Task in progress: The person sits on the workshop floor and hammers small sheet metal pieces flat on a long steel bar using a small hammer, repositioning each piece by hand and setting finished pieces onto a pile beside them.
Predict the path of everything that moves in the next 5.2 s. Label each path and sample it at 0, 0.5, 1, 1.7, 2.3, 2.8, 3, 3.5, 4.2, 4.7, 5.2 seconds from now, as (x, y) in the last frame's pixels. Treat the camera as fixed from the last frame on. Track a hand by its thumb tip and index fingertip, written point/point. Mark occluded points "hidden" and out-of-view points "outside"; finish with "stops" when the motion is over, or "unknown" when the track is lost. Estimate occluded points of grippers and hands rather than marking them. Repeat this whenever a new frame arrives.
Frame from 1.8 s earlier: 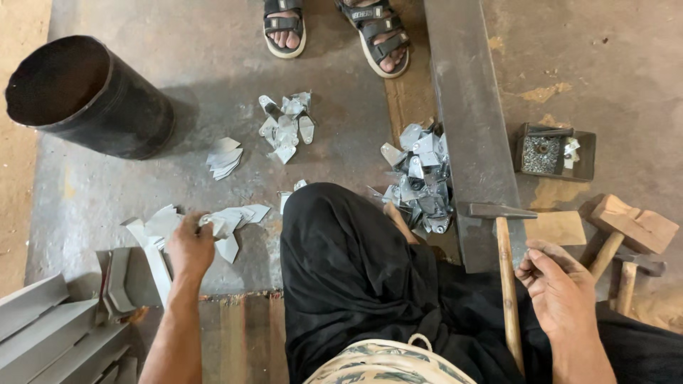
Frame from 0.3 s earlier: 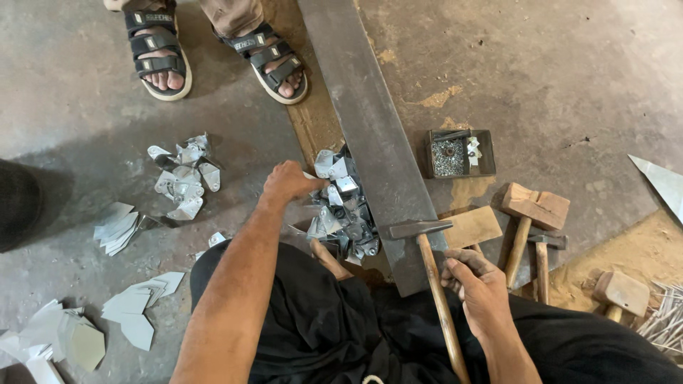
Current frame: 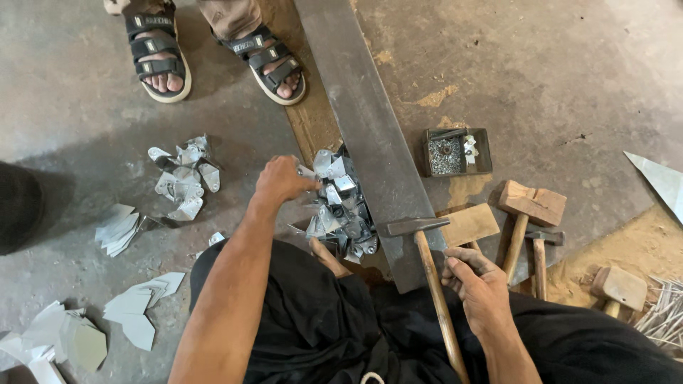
small steel hammer with long wooden handle: (432, 281) (432, 281) (432, 281) (432, 281) (455, 224) (451, 208) (439, 209) (485, 200) (466, 271) stops
bent sheet metal corner bracket: (308, 174) (339, 157) (375, 170) (385, 170) (392, 166) (395, 161) (394, 158) (393, 154) (378, 139) (389, 140) (387, 146)
left hand: (323, 187)/(302, 172) (359, 176)/(332, 139) (379, 182)/(371, 152) (377, 170)/(374, 164) (386, 167)/(378, 164) (388, 159)/(381, 158) (389, 159)/(383, 155) (385, 152)/(380, 150) (379, 142)/(374, 127) (380, 146)/(386, 127) (385, 140)/(376, 133)
right hand: (452, 260)/(448, 253) (448, 258)/(441, 250) (433, 234)/(434, 231) (441, 253)/(462, 246) (463, 273)/(466, 272) (454, 252)/(462, 235) (446, 251)/(454, 235) (476, 246)/(483, 228) (504, 274)/(494, 263) (469, 237)/(464, 240) (420, 183)/(420, 184)

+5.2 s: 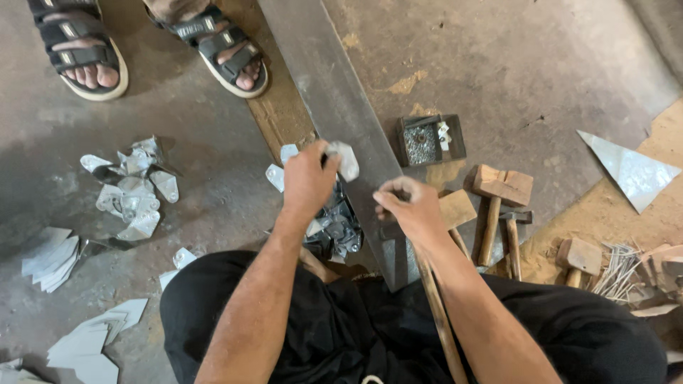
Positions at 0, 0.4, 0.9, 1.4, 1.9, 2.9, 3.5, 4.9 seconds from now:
small steel hammer with long wooden handle: (429, 286) (429, 286) (428, 289) (411, 236) (397, 231) (424, 281) (426, 289) (426, 289)
bent sheet metal corner bracket: (341, 160) (343, 160) (352, 178) (354, 181) (352, 181) (289, 166) hidden (165, 269)
left hand: (339, 155)/(329, 147) (339, 160)/(329, 158) (346, 174)/(341, 170) (348, 178)/(342, 176) (348, 177)/(342, 174) (271, 165)/(270, 144) (248, 171)/(224, 158) (345, 161)/(338, 155)
right hand: (378, 195)/(378, 195) (367, 185)/(365, 183) (426, 309)/(449, 306) (418, 265)/(421, 253) (408, 256)/(414, 243) (432, 289)/(436, 296) (443, 247)/(433, 240) (401, 192)/(409, 198)

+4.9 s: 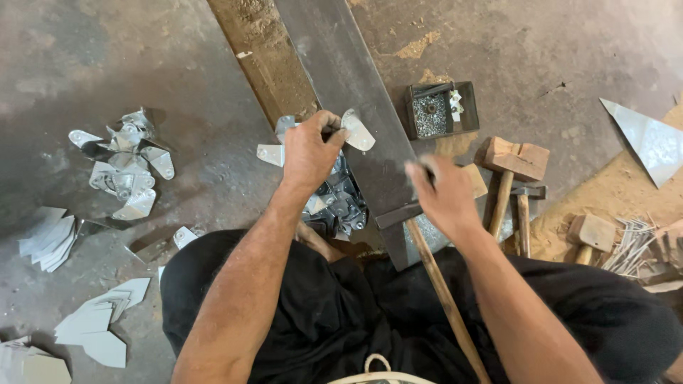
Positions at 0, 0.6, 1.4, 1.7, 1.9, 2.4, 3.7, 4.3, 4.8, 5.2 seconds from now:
small steel hammer with long wooden handle: (433, 272) (430, 226) (402, 191) (398, 192) (411, 195) (413, 199) (439, 276) (439, 276) (441, 269) (417, 208)
bent sheet metal corner bracket: (354, 131) (356, 142) (355, 143) (354, 144) (356, 145) (357, 147) (336, 125) (346, 128) (355, 146) (357, 150)
left hand: (346, 132)/(338, 124) (349, 140)/(338, 138) (347, 140)/(340, 137) (346, 141)/(339, 139) (346, 139)/(339, 139) (347, 141)/(339, 139) (335, 126)/(328, 121) (341, 127)/(330, 126) (349, 142)/(340, 136) (350, 146)/(344, 141)
right hand: (409, 167)/(417, 173) (433, 250)/(422, 254) (412, 229)/(414, 195) (409, 227)/(413, 197) (418, 226)/(423, 195) (415, 229)/(428, 202) (400, 183)/(397, 184) (377, 154)/(374, 153) (429, 285)/(453, 282) (427, 241)/(433, 219)

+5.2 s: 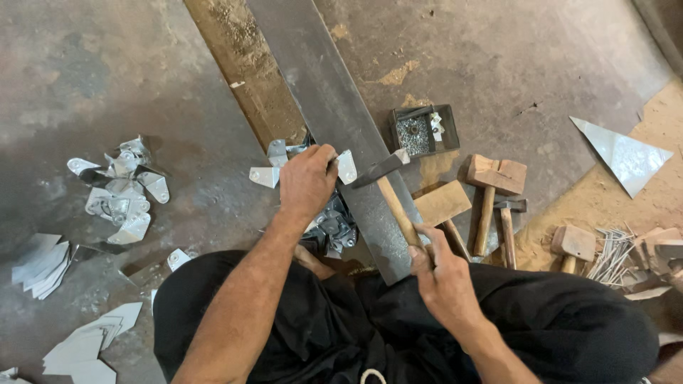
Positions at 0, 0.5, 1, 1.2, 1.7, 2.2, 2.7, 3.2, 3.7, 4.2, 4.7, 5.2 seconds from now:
small steel hammer with long wooden handle: (402, 219) (403, 215) (386, 209) (398, 216) (394, 218) (412, 274) (412, 274) (412, 274) (412, 274) (412, 274) (412, 274) (421, 274)
bent sheet metal corner bracket: (344, 166) (345, 167) (344, 168) (345, 169) (337, 169) (264, 198) (196, 226) stops
bent sheet metal corner bracket: (266, 176) (266, 176) (266, 176) (266, 176) (266, 176) (266, 176) (280, 155) hidden hidden hidden (298, 117) (342, 163)
left hand: (337, 163)/(331, 159) (340, 164)/(332, 160) (338, 163)/(331, 161) (337, 164)/(333, 161) (325, 161)/(323, 158) (232, 168)/(241, 144) (269, 153)/(265, 138) (253, 153)/(243, 129) (277, 103)/(253, 106) (276, 125)/(279, 108) (297, 128)/(293, 124) (334, 159)/(325, 155)
right hand: (415, 250)/(419, 229) (407, 243)/(413, 216) (397, 245)/(401, 217) (407, 239)/(404, 220) (401, 243)/(405, 219) (446, 248)/(437, 236) (442, 238)/(437, 241) (441, 240)/(435, 239) (384, 190)/(379, 188) (349, 180)/(353, 178) (371, 170)/(377, 171) (420, 293)/(432, 285)

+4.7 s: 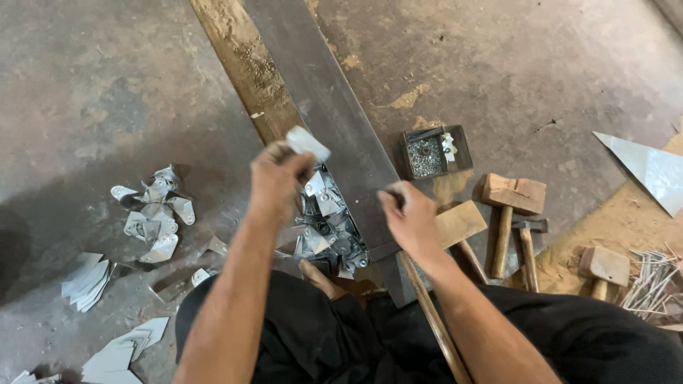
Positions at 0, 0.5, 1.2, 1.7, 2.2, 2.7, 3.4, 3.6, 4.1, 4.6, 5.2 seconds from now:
small steel hammer with long wooden handle: (427, 304) (432, 297) (397, 235) (401, 232) (403, 233) (439, 296) (439, 296) (439, 296) (439, 296) (418, 247) (414, 253)
bent sheet metal corner bracket: (305, 145) (349, 185) (354, 189) (356, 188) (356, 187) (367, 206) (346, 170) (346, 173) (358, 188) (360, 194) (362, 194)
left hand: (307, 153)/(304, 150) (344, 181)/(336, 178) (348, 186)/(341, 186) (348, 185)/(341, 186) (348, 186)/(341, 185) (367, 193)/(384, 171) (338, 171)/(330, 173) (340, 170)/(332, 170) (351, 185)/(345, 180) (352, 189)/(345, 189) (354, 190)/(348, 188)
right hand: (379, 192)/(385, 193) (431, 316)/(444, 309) (411, 264)/(419, 246) (411, 261)/(410, 250) (405, 261)/(414, 244) (471, 276)/(460, 263) (370, 206)/(367, 199) (365, 207)/(366, 201) (426, 294)/(455, 276) (431, 277)/(433, 253) (430, 268)/(410, 257)

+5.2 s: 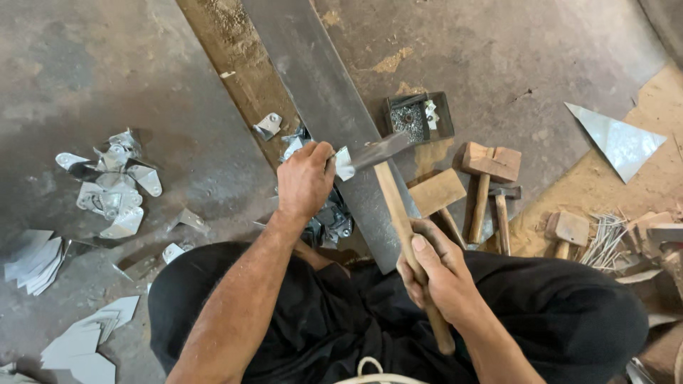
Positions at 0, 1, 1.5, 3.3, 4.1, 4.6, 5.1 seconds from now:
small steel hammer with long wooden handle: (401, 222) (414, 190) (414, 190) (414, 190) (414, 190) (414, 190) (394, 179)
bent sheet metal corner bracket: (343, 163) (106, 173) (145, 238) stops
left hand: (335, 158)/(329, 156) (84, 176)/(59, 152) (204, 364)/(192, 347) unknown
right hand: (416, 236)/(396, 226) (469, 182)/(475, 165) (285, 239)/(287, 229) outside (246, 231)/(264, 249) (522, 234)/(527, 237) (426, 197)/(429, 183)

